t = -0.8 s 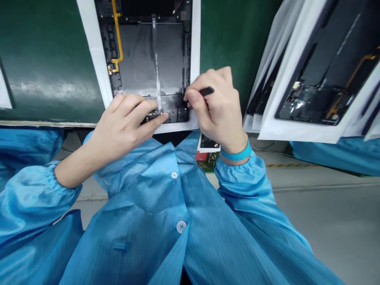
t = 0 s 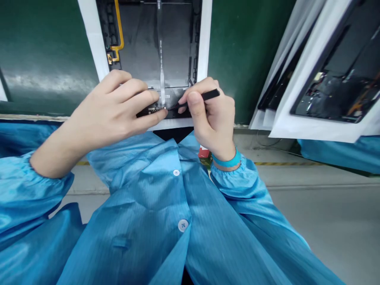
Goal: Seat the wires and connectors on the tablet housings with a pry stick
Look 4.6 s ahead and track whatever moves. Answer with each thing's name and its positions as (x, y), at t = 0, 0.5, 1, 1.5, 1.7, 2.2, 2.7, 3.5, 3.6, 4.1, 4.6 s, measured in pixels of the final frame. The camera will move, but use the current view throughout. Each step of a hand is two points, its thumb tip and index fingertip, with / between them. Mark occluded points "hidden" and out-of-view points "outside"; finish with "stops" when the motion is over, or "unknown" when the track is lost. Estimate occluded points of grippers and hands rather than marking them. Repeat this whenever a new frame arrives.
black pry stick: (196, 99) (192, 100) (195, 99) (195, 99) (194, 100) (190, 95) (201, 86) (222, 84) (222, 85) (267, 75) (248, 86)
black tablet housing on white sheet: (153, 44) (153, 44) (156, 44) (153, 35) (152, 33) (152, 33) (153, 34) (154, 33) (155, 33) (158, 25) (164, 39)
left hand: (158, 111)/(162, 111) (164, 112)/(153, 112) (158, 119)/(159, 110) (155, 122)/(162, 109) (152, 122)/(158, 109) (159, 124)/(156, 111) (166, 121)/(156, 111) (163, 123)/(166, 108) (164, 123)/(166, 108) (101, 71)/(106, 30) (70, 16)/(80, 35)
right hand: (189, 95)/(177, 109) (185, 95)/(178, 110) (183, 95)/(179, 111) (187, 94)/(178, 110) (187, 92)/(179, 111) (183, 90)/(172, 105) (194, 78)/(182, 97) (221, 71)/(197, 97) (220, 71)/(195, 98) (293, 47)/(236, 85) (301, 30)/(240, 81)

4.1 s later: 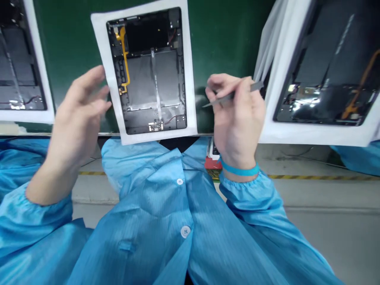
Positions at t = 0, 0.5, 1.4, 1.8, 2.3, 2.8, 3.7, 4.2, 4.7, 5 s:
black pry stick: (233, 95) (221, 103) (202, 113) (208, 118) (210, 119) (206, 110) (191, 87) (198, 94) (197, 89) (192, 88)
black tablet housing on white sheet: (150, 73) (153, 81) outside (6, 67) stops
black tablet housing on white sheet: hidden outside outside outside outside hidden (135, 95) (141, 83) (141, 81) (138, 83)
left hand: (114, 103)/(119, 79) (99, 74)/(104, 82) outside outside outside unknown
right hand: (243, 78)/(214, 103) (245, 67)/(215, 100) (211, 89)/(195, 122) (200, 113)/(186, 129) (204, 114)/(187, 129) (205, 95)/(189, 123) (203, 35)/(191, 86) (195, 85)/(185, 113) (192, 80)/(185, 108) (188, 77)/(181, 109)

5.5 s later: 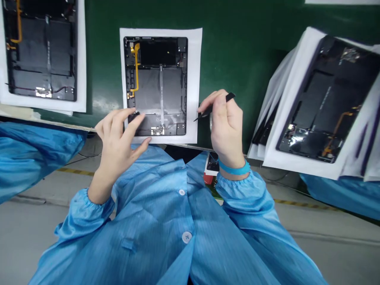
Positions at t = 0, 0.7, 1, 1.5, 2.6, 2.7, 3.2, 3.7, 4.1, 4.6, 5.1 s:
black pry stick: (214, 108) (194, 119) (196, 121) (187, 123) (187, 124) (187, 124) (186, 124) (186, 124) (186, 124) (185, 122) (191, 116)
black tablet housing on white sheet: (156, 85) (156, 82) (157, 82) (158, 83) (159, 91) stops
left hand: (150, 136)/(146, 112) (161, 132)/(168, 129) (159, 133)/(170, 130) (158, 136)/(164, 130) (169, 134)/(163, 128) (169, 134)/(163, 128) (165, 134)/(163, 129) (167, 132)/(164, 134) (169, 135)/(161, 130) (166, 135)/(164, 135) (168, 137)/(167, 131)
right hand: (222, 92)/(197, 112) (181, 118)/(178, 123) (186, 118)/(184, 124) (180, 119)/(173, 128) (180, 120)/(173, 128) (180, 120)/(173, 128) (178, 120)/(172, 129) (178, 120)/(173, 129) (178, 120)/(173, 129) (173, 119)/(169, 127) (184, 110)/(178, 120)

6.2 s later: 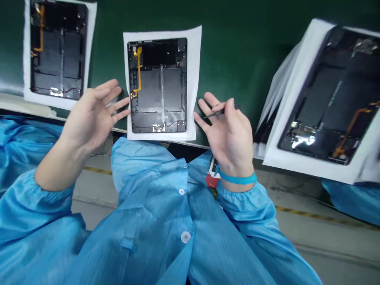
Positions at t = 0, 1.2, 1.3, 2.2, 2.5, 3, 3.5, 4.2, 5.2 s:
black pry stick: (218, 112) (199, 117) (199, 118) (211, 105) (210, 92) (245, 108) (221, 114) (211, 117) (215, 129)
black tablet housing on white sheet: (158, 85) (30, 42) (43, 49) (43, 49) (43, 49) (43, 49) (43, 49) (43, 49) hidden
black tablet housing on white sheet: hidden hidden hidden outside hidden (170, 105) (173, 97) (172, 91) (173, 89)
left hand: (112, 85)/(116, 83) outside outside outside outside (147, 141)/(137, 110) (158, 143)/(150, 104) (178, 142)/(184, 135) (181, 144)/(185, 136)
right hand: (229, 97)/(208, 113) (193, 107)/(176, 130) (194, 107)/(175, 131) (205, 96)/(189, 117) (220, 70)/(207, 92) (267, 86)/(235, 111) (232, 95)/(202, 115) (203, 112)/(195, 126) (206, 124)/(200, 132)

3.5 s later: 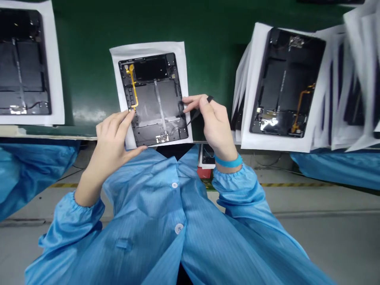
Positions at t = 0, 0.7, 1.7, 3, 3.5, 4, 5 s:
black pry stick: (199, 110) (191, 114) (197, 124) (188, 130) (192, 117) (194, 120) (196, 119)
left hand: (147, 145)/(134, 109) (166, 141)/(171, 134) (170, 142)/(172, 135) (167, 141)/(164, 138) (160, 142)/(170, 137) (162, 142)/(171, 134) (168, 141)/(172, 134)
right hand: (205, 92)/(184, 113) (183, 110)/(179, 124) (188, 120)/(185, 129) (180, 129)/(174, 135) (188, 112)/(183, 124) (189, 115)/(180, 127) (192, 113)/(186, 127)

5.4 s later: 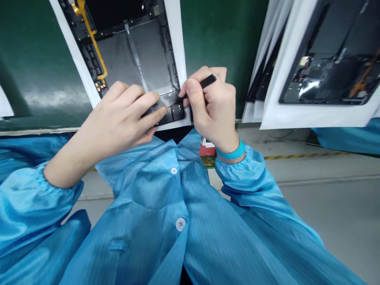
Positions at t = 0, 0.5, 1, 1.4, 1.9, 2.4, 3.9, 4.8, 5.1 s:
black pry stick: (196, 89) (196, 89) (223, 77) (214, 79) (213, 81) (207, 81) (228, 68) (201, 96) (175, 96)
black tablet housing on white sheet: (126, 54) (125, 53) (127, 56) (126, 66) (121, 50) outside hidden outside outside
black tablet housing on white sheet: hidden hidden hidden hidden hidden hidden hidden (114, 71) (104, 68)
left hand: (159, 125)/(164, 111) (160, 126)/(164, 110) (41, 74)/(62, 62) (58, 44)/(68, 53) outside outside unknown
right hand: (188, 78)/(179, 103) (190, 80)/(180, 103) (236, 56)/(202, 85) (245, 22)/(211, 78) (241, 28)/(208, 79) (221, 48)/(188, 96) (239, 31)/(188, 88) (202, 55)/(190, 104) (174, 67)/(163, 105)

